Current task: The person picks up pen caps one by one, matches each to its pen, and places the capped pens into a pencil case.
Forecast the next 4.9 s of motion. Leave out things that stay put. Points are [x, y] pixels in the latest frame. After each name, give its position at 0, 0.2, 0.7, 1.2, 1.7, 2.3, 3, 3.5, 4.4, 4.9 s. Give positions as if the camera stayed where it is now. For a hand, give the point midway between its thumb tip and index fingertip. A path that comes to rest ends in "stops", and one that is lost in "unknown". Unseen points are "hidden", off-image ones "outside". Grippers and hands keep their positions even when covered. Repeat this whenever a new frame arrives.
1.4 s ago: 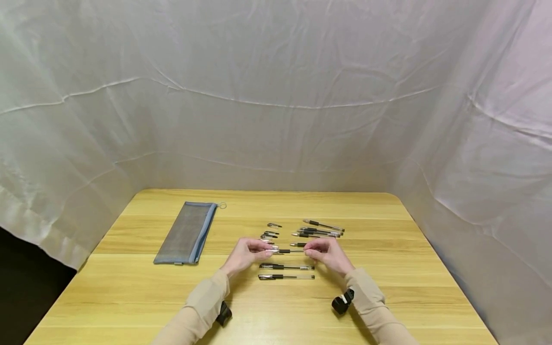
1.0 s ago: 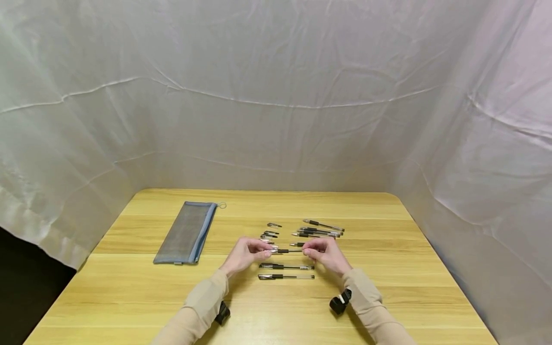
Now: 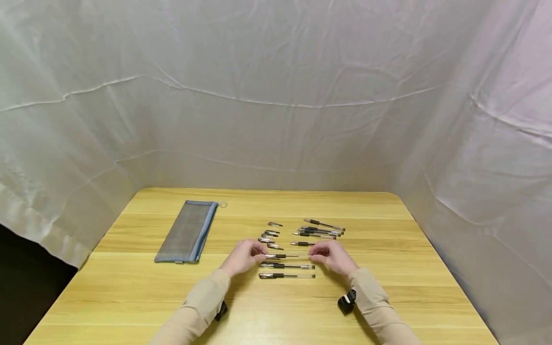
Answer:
left hand: [268, 257] [268, 259] [267, 259] [267, 257] [266, 256] [266, 257] [266, 256] [267, 250] [276, 247] [276, 247]
right hand: [311, 257] [311, 260] [309, 261] [310, 257] [315, 246] [315, 246] [316, 247] [316, 252] stops

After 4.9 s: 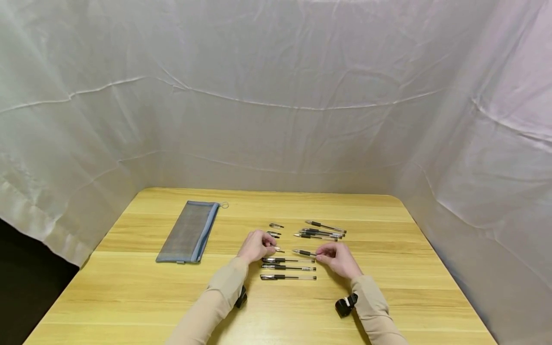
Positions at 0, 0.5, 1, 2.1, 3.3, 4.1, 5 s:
clear pen with black grip: [316, 255] [316, 255] [316, 253] [304, 249] stops
clear pen cap with black clip: [278, 249] [274, 249] [265, 244] [273, 247] [277, 249] [270, 241] [275, 246]
left hand: [277, 248] [273, 250] [263, 246] [271, 247] [275, 247] [268, 242] [272, 244]
right hand: [318, 256] [318, 256] [319, 255] [305, 250] stops

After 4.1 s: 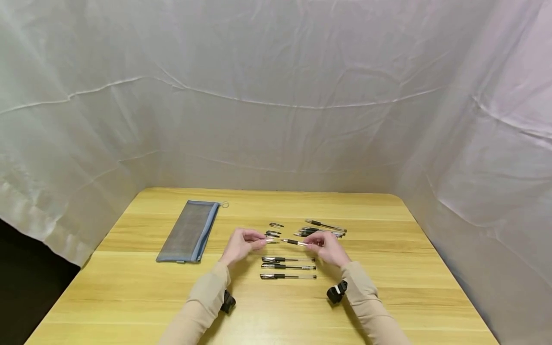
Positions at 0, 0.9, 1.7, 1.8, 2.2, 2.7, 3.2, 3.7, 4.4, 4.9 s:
clear pen with black grip: [304, 244] [302, 247] [299, 248] [300, 249] [300, 249] [301, 247] [294, 249] [291, 253] stops
clear pen cap with black clip: [270, 241] [275, 245] [278, 248] [278, 249] [278, 249] [281, 246] [275, 248] [273, 252] stops
left hand: [267, 241] [272, 244] [274, 249] [275, 249] [276, 249] [279, 247] [272, 249] [270, 252] [265, 247] [261, 244]
right hand: [306, 245] [304, 248] [302, 249] [302, 249] [302, 249] [304, 248] [312, 253] [310, 254] [319, 245] [325, 238]

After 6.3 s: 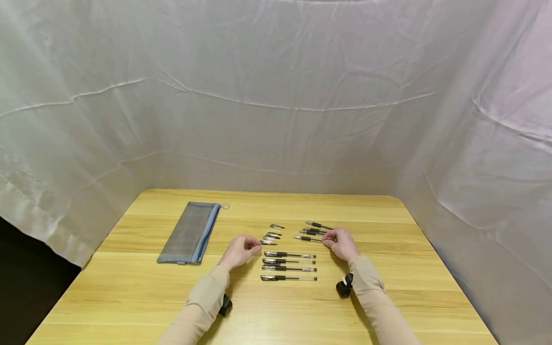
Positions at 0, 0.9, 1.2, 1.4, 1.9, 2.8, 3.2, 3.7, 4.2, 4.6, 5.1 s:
clear pen with black grip: [317, 241] [315, 244] [316, 245] [316, 245] [316, 246] [302, 246] stops
left hand: [263, 248] [268, 242] [269, 243] [269, 243] [267, 244] [270, 243] stops
right hand: [325, 241] [324, 247] [324, 248] [325, 248] [324, 248] [309, 248] stops

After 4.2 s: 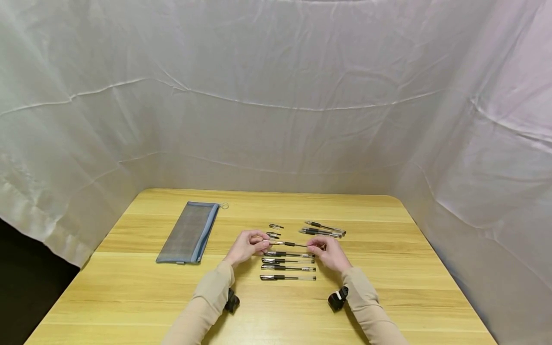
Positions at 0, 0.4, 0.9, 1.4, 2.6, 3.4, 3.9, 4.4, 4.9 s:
left hand: [271, 242] [272, 242] [273, 243] [275, 244] [276, 241] [269, 245] [270, 245] [267, 244] [259, 239]
right hand: [309, 248] [309, 248] [309, 247] [307, 246] [305, 242] [308, 249] [309, 249] [315, 244] [333, 234]

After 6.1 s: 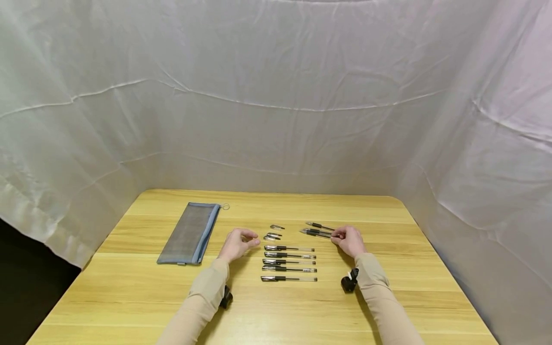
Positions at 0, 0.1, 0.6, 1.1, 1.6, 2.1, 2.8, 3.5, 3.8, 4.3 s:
left hand: [260, 240] [260, 240] [261, 239] [263, 238] [269, 237] [271, 238] [272, 239] [271, 239] [269, 237] [267, 236]

